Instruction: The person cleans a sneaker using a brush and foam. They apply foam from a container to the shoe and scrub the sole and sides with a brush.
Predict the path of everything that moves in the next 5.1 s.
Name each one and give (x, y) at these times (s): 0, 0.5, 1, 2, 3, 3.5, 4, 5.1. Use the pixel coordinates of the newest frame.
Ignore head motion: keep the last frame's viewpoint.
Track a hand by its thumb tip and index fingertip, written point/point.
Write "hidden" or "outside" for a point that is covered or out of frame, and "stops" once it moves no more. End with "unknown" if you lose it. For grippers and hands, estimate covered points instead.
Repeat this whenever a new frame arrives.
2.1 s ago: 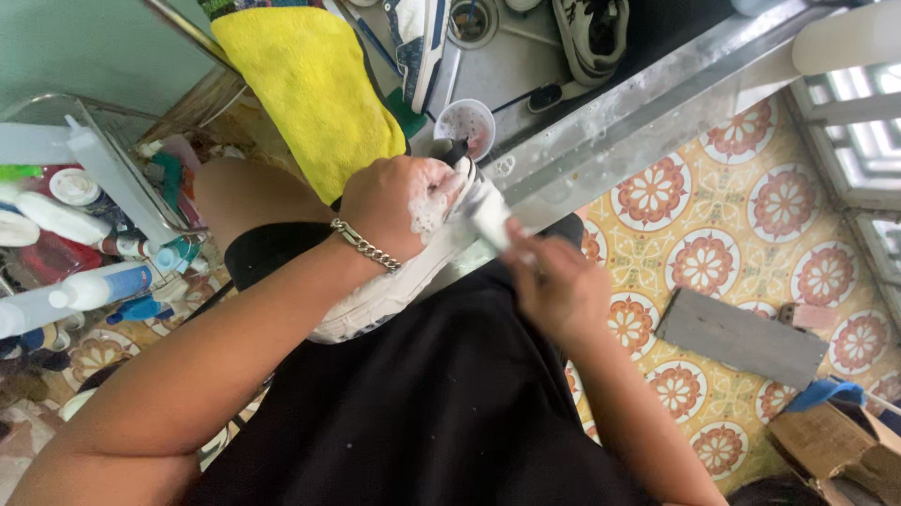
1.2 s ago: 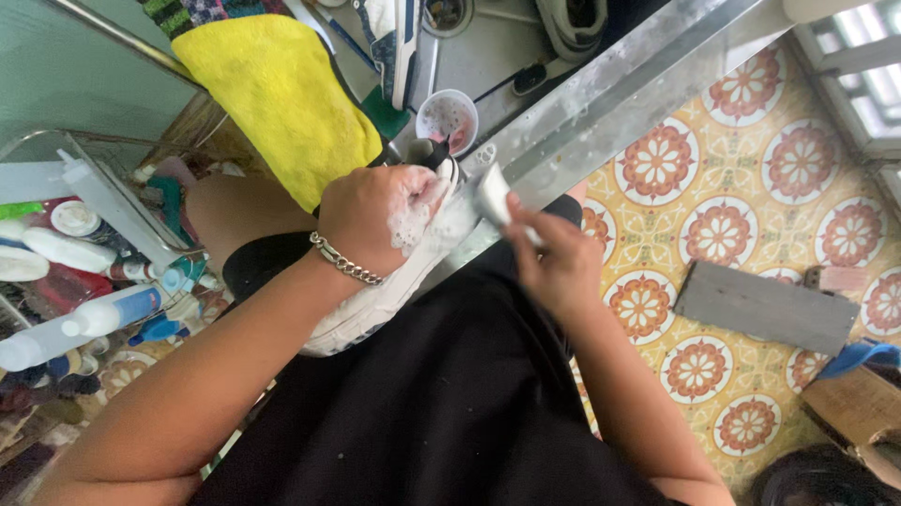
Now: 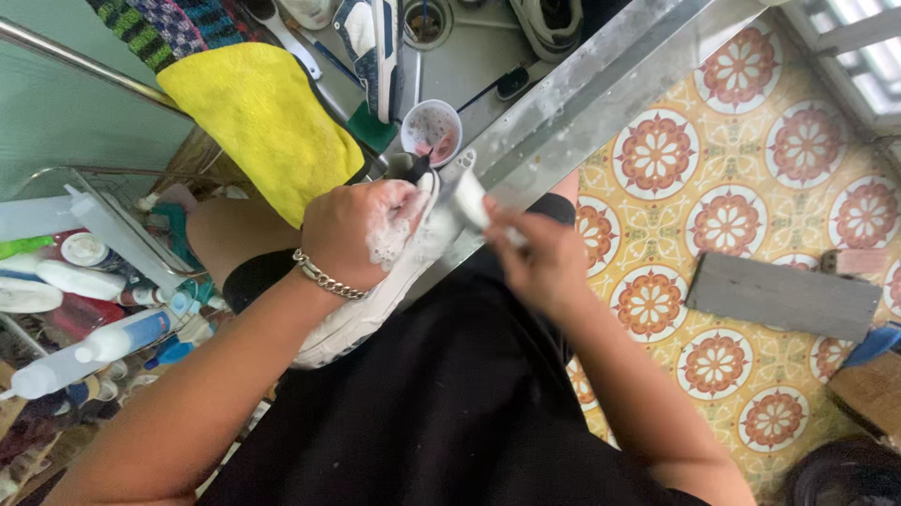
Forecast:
white and black sneaker: (383, 277) (431, 233) (457, 212) (390, 194) (373, 200) (422, 183) (409, 191) (315, 290)
white angular scrub brush with blue bristles: (479, 205) (581, 173) (615, 199) (507, 222) (517, 219) (515, 234) (490, 248) (486, 99)
left hand: (422, 199)/(415, 199) (443, 247)/(417, 203) (512, 251)/(448, 170) (473, 229)/(429, 179) (436, 274)/(430, 236) (427, 275)/(409, 237) (454, 285)/(426, 264) (282, 338)/(251, 323)
right hand: (487, 235)/(487, 214) (583, 207)/(591, 175) (618, 227)/(644, 189) (520, 247)/(528, 211) (520, 249)/(522, 219) (528, 252)/(531, 221) (499, 279)/(500, 254) (497, 136)/(510, 86)

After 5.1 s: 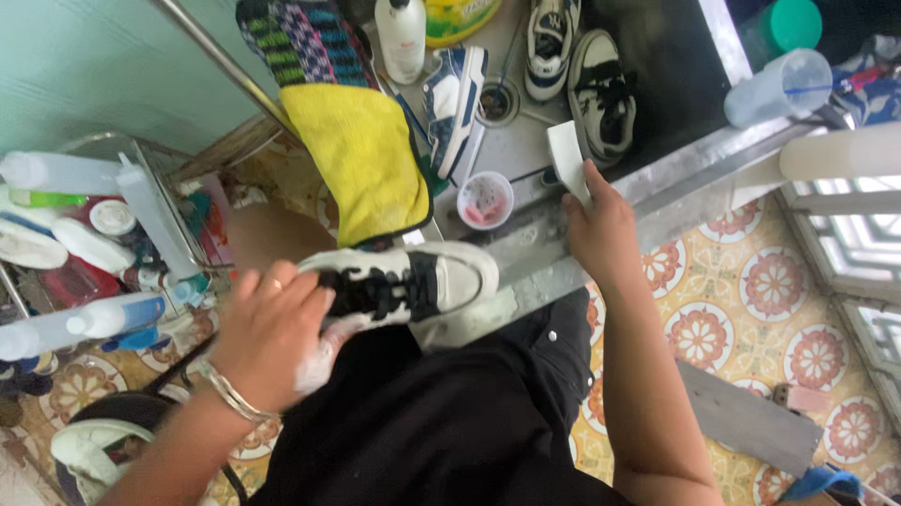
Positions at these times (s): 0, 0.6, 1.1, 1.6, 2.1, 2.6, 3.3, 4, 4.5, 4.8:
white and black sneaker: (387, 288) (371, 283) (392, 200) (386, 199) (386, 194) (383, 213) (464, 243) (474, 245) (483, 248) (482, 254)
white angular scrub brush with blue bristles: (570, 166) (554, 116) (506, 72) stops
white oval-headed brush with grey bristles: (376, 51) (376, 51) (376, 51) (390, 88) (496, 188) (505, 199) (507, 262) (514, 269) (531, 265) (508, 281)
left hand: (349, 324)/(321, 303) (346, 286)/(335, 271) (350, 231)/(370, 220) (326, 221)/(369, 204) (296, 201)/(374, 171) (316, 220)/(357, 199) (459, 276)/(462, 270) (467, 301)/(471, 280) (462, 305)/(449, 292) (373, 230)/(488, 224)
right hand: (568, 199)/(591, 161) (569, 122)/(572, 107) (387, 120)/(384, 93) (396, 113)/(394, 75) (510, 202)/(511, 197) (530, 217)/(529, 199) (519, 285)/(530, 256) (532, 280)/(545, 252) (523, 287)/(535, 261) (510, 300)/(516, 269)

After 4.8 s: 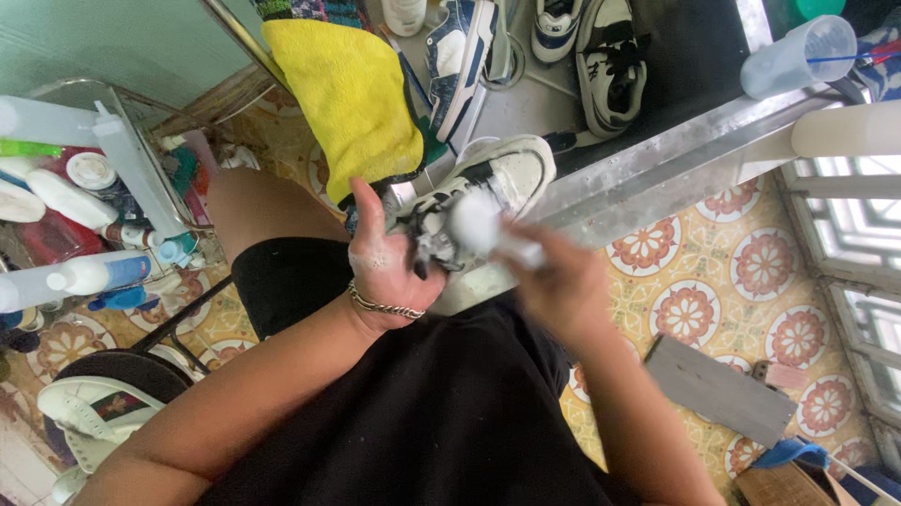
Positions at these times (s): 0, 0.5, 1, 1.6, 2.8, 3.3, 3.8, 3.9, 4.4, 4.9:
white and black sneaker: (465, 208) (471, 205) (478, 219) (458, 208) (460, 207) (453, 202) (460, 202) (458, 207) (456, 207) (515, 213)
white oval-headed brush with grey bristles: (490, 232) (481, 226) (517, 226) (509, 239) (609, 209) (509, 232) (558, 203) (494, 230) (534, 218) (627, 197)
left hand: (352, 175)/(472, 178) (353, 181)/(478, 196) (381, 198)/(477, 198) (496, 295)/(508, 246) (493, 236)/(494, 226) (488, 244)/(492, 234) (501, 279)/(499, 260) (504, 280)/(502, 259) (496, 288)/(504, 254) (460, 223)/(499, 201)
right hand: (492, 258)/(499, 225) (502, 250)/(511, 215) (518, 254)/(531, 225) (537, 254)/(550, 222) (573, 232)/(595, 215) (522, 249)/(543, 225) (529, 239)/(546, 210) (511, 253)/(522, 220) (526, 251)/(538, 227) (600, 221)/(625, 199)

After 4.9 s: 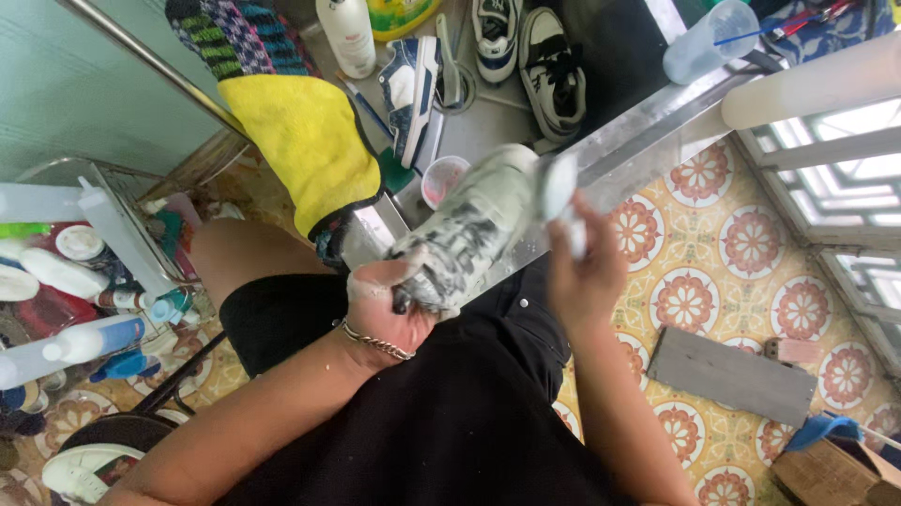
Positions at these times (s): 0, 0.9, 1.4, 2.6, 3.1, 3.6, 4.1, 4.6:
white and black sneaker: (465, 232) (437, 217) (435, 217) (441, 218) (443, 223) (428, 164) (331, 250) (343, 236)
white oval-headed brush with grey bristles: (563, 201) (484, 222) (476, 204) (427, 301) (488, 229) (566, 150) (439, 189) (487, 176)
left hand: (413, 249)/(450, 224) (351, 175)/(439, 177) (358, 153)/(447, 156) (380, 147)/(448, 148) (371, 151)/(451, 152) (310, 159)/(423, 161) (363, 260)/(351, 241) (361, 259)/(367, 218)
right hand: (549, 226)/(566, 203) (484, 247)/(497, 215) (475, 239)/(485, 207) (456, 303)/(449, 276) (478, 264)/(485, 235) (550, 182)/(569, 147) (451, 191)/(452, 182) (499, 211)/(493, 165)

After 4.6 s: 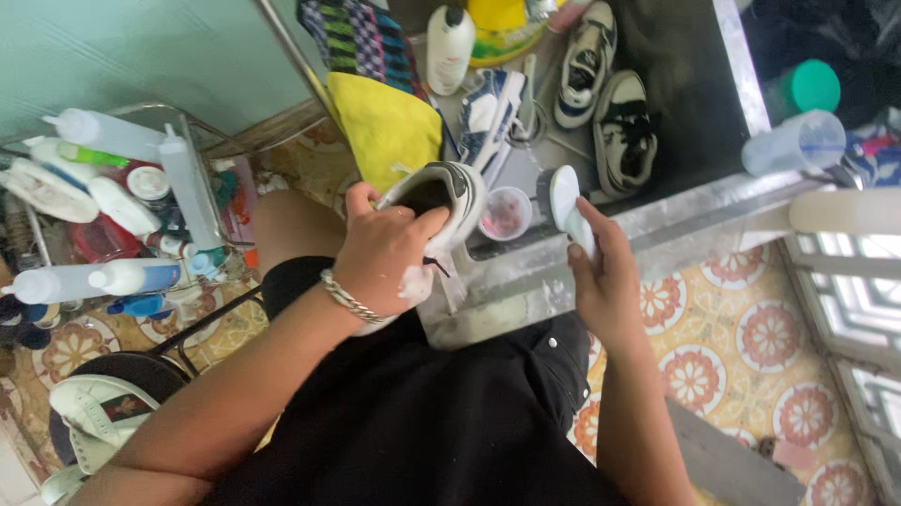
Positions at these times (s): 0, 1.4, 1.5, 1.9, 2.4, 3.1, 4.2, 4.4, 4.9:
white and black sneaker: (422, 232) (485, 288) (480, 290) (479, 287) (477, 287) (484, 284) (566, 272) (544, 216) (511, 221)
white oval-headed brush with grey bristles: (570, 211) (538, 274) (586, 246) (570, 241) (577, 247) (592, 244) (628, 282) (566, 296) (550, 278)
left hand: (432, 257)/(448, 221) (519, 291)/(544, 240) (518, 284)/(534, 241) (516, 283)/(537, 236) (521, 285)/(536, 233) (529, 293)/(537, 243) (541, 285)/(550, 292) (492, 299)/(528, 283) (509, 312)/(518, 269)
right hand: (572, 246)/(579, 202) (543, 289)/(562, 269) (569, 265)/(588, 247) (564, 267)/(581, 246) (563, 266)/(582, 247) (577, 261)/(594, 243) (631, 301)/(644, 286) (562, 314)/(575, 297) (542, 303)/(560, 282)

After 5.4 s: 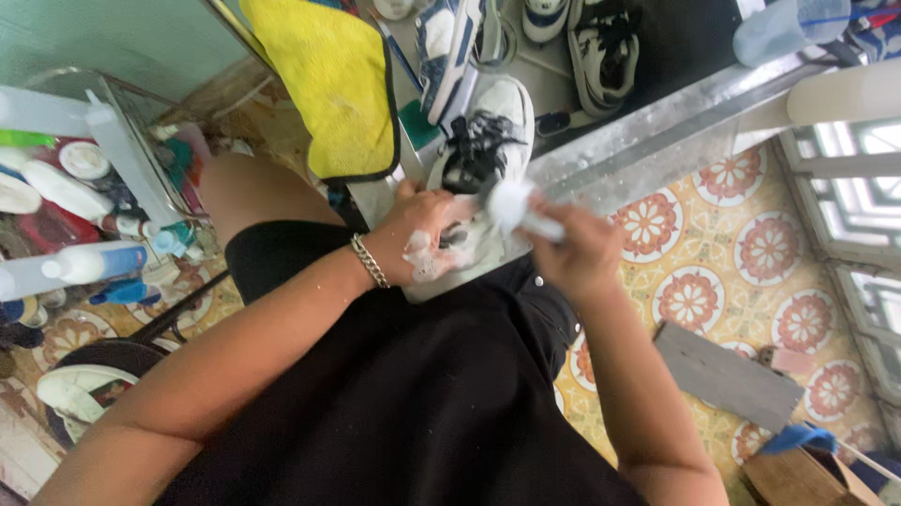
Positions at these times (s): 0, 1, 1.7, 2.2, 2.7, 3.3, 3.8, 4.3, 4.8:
white and black sneaker: (479, 166) (477, 164) (473, 162) (458, 155) (463, 157) (461, 152) (477, 202) (472, 203) (468, 207)
white oval-headed brush with grey bristles: (521, 212) (521, 224) (474, 263) (557, 213) (501, 246) (541, 217) (546, 194) (565, 214) (558, 218)
left hand: (475, 266)/(483, 208) (473, 273)/(485, 205) (470, 275)/(491, 215) (491, 252)/(492, 220) (477, 241)/(512, 197) (482, 227)/(509, 187) (478, 275)/(474, 266) (468, 256)/(454, 255) (457, 264)/(451, 259)
right hand: (515, 228)/(532, 211) (511, 248)/(524, 221) (493, 281)/(504, 249) (540, 238)/(559, 210) (517, 265)/(527, 237) (551, 233)/(562, 205) (502, 257)/(524, 212) (521, 263)/(552, 213) (517, 255)/(546, 220)

